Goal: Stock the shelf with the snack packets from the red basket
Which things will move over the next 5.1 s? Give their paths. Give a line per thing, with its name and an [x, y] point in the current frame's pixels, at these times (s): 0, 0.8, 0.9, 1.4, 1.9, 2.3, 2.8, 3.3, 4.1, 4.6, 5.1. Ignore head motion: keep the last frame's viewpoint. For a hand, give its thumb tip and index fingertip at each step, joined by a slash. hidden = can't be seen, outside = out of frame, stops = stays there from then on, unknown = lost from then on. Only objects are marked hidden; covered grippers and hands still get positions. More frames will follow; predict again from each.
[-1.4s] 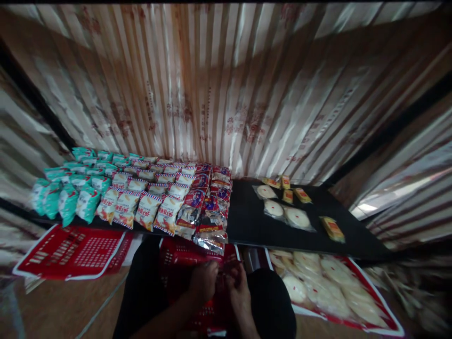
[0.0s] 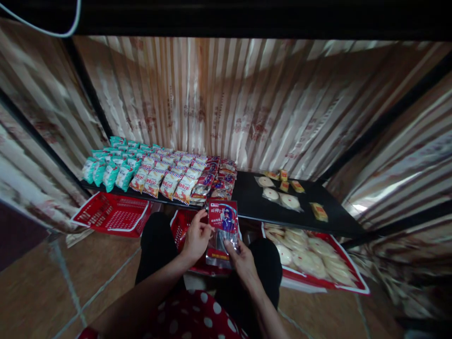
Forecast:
red and silver snack packet: [222, 231] [210, 182] [208, 181] [203, 182] [202, 187] [205, 184] [205, 177] [206, 176] stops
red and silver snack packet: [219, 198] [219, 198] [219, 198] [219, 198] [219, 198] [219, 201] [222, 202] [228, 206] stops
left hand: [208, 226]/[206, 212] [204, 207]/[208, 200] [205, 205]/[206, 196] [201, 204]/[203, 195] [201, 205]/[202, 196] [206, 204]/[204, 192] [211, 189]/[210, 181] [214, 188]/[214, 179] stops
right hand: [226, 241]/[223, 237] [214, 193]/[215, 192] [211, 191]/[212, 190] [211, 191]/[212, 185] [217, 201]/[215, 200] [225, 201]/[224, 202] [224, 184]/[224, 187] [222, 174]/[223, 175] [223, 168]/[222, 168] [213, 168]/[214, 170] [211, 172]/[212, 171]

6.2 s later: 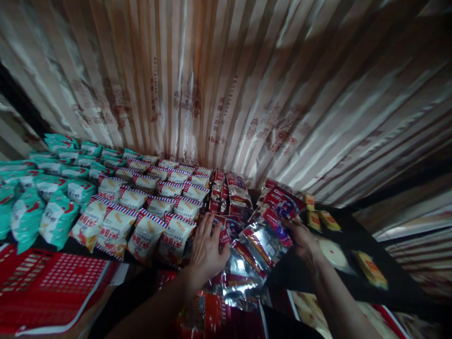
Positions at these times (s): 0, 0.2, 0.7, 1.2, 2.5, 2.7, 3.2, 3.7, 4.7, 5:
red and silver snack packet: [214, 229] [214, 229] [214, 229] [215, 237] [214, 248] [214, 245] [215, 248] [217, 242] stops
bunch of red and silver snack packets: [272, 226] [287, 243] [279, 255] [280, 252] [284, 258] [279, 255] [280, 240] stops
red and silver snack packet: [237, 256] [237, 256] [237, 256] [242, 262] [244, 265] stops
left hand: [224, 244]/[222, 224] [225, 248]/[220, 224] [215, 245]/[215, 223] [212, 239]/[214, 222] [215, 247]/[217, 231] [214, 244]/[213, 227] [211, 242]/[209, 223] stops
right hand: [277, 218]/[278, 214] [291, 233]/[292, 226] [284, 236]/[285, 230] [241, 250]/[235, 242] [295, 238]/[300, 233] [267, 233]/[267, 219] [214, 210]/[213, 200] [210, 202]/[209, 193] [210, 195]/[207, 183] [215, 193]/[214, 183]

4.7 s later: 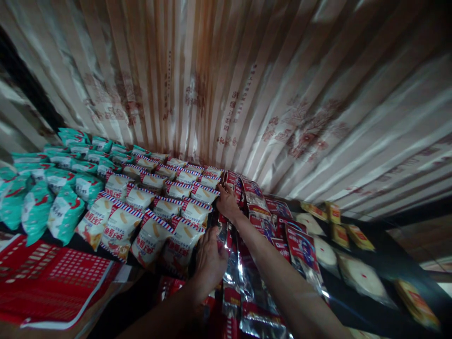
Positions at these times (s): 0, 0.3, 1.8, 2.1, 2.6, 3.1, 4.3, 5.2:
red and silver snack packet: [227, 250] [228, 251] [231, 257] [234, 258] [234, 258] [234, 258] [236, 267] [230, 256]
red and silver snack packet: [254, 281] [254, 281] [254, 281] [254, 281] [254, 281] [270, 296] [308, 290] [310, 287]
left hand: [219, 248]/[217, 228] [219, 249]/[217, 227] [227, 252]/[231, 239] [226, 253]/[231, 234] [227, 256]/[232, 236] [227, 253]/[231, 237] [227, 252]/[227, 236] [221, 252]/[225, 234]
right hand: [221, 198]/[217, 185] [226, 196]/[225, 186] [229, 201]/[229, 191] [242, 208]/[238, 199] [252, 217]/[248, 207] [250, 269]/[248, 244] [259, 261]/[253, 242] [245, 237]/[242, 227]

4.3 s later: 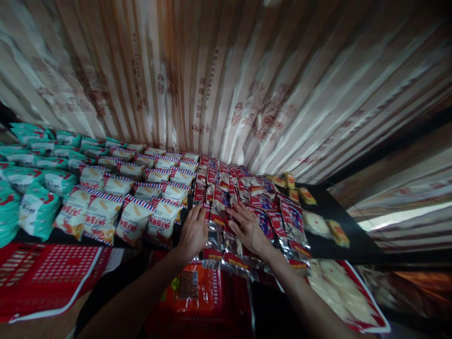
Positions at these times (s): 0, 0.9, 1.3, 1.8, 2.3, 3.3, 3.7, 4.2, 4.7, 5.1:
red and silver snack packet: [211, 229] [205, 220] [208, 212] stops
red and silver snack packet: [253, 191] [253, 191] [253, 191] [253, 191] [253, 191] [253, 191] [253, 191] [253, 191] [253, 191] [248, 184]
left hand: [205, 221]/[205, 209] [200, 221]/[203, 207] [200, 222]/[204, 208] [199, 222]/[204, 210] [200, 222]/[205, 210] [200, 221]/[205, 211] [200, 222]/[205, 211] [200, 221]/[205, 211] [207, 225]/[211, 218] [206, 225]/[212, 220]
right hand: [231, 222]/[227, 210] [220, 208]/[219, 201] [222, 209]/[220, 202] [219, 182]/[217, 179] [215, 177]/[216, 172] unknown

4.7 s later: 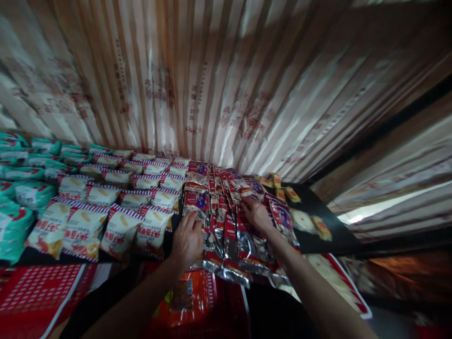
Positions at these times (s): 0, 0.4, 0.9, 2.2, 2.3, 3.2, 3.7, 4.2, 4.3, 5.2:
red and silver snack packet: [239, 186] [237, 186] [243, 181] [190, 221] [194, 224] [202, 195] [196, 188] [197, 185] [198, 185] [197, 189]
left hand: [199, 230]/[203, 222] [197, 230]/[203, 225] [196, 227]/[204, 223] [196, 222]/[204, 218] [200, 225]/[202, 217] [196, 219]/[197, 205] [193, 218]/[198, 207] [192, 218]/[195, 208] [192, 219]/[195, 208] [195, 225]/[201, 214]
right hand: [242, 203]/[238, 200] [239, 197]/[239, 191] [252, 184]/[248, 183] [221, 249]/[211, 245] [219, 243]/[213, 236] [209, 194]/[215, 190] [206, 187]/[208, 181] [189, 188]/[191, 180] [188, 189]/[189, 180] [233, 213]/[230, 205]

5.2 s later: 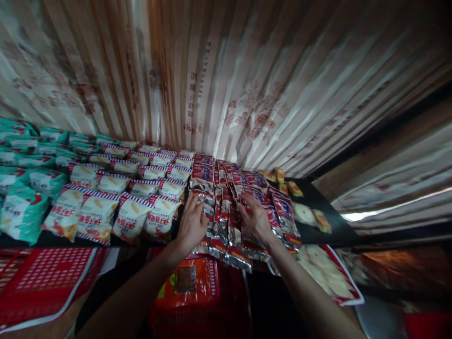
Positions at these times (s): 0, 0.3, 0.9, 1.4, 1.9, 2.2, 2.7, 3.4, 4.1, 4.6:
red and silver snack packet: [254, 231] [254, 231] [254, 231] [257, 240] [264, 245] [265, 243] [257, 256] [217, 222] [203, 201] [201, 201]
left hand: [201, 215]/[207, 204] [207, 228]/[219, 223] [222, 316]/[237, 312] outside outside outside [261, 304]/[248, 279] [210, 243]/[206, 225] [192, 223]/[197, 212] [190, 226]/[194, 212]
right hand: [238, 204]/[235, 197] [250, 231]/[248, 219] [248, 247]/[249, 232] [250, 257]/[253, 240] [260, 257]/[257, 242] [262, 260]/[261, 242] [256, 277]/[252, 253] [227, 234]/[230, 213] [210, 204]/[208, 196] [206, 209]/[206, 199]

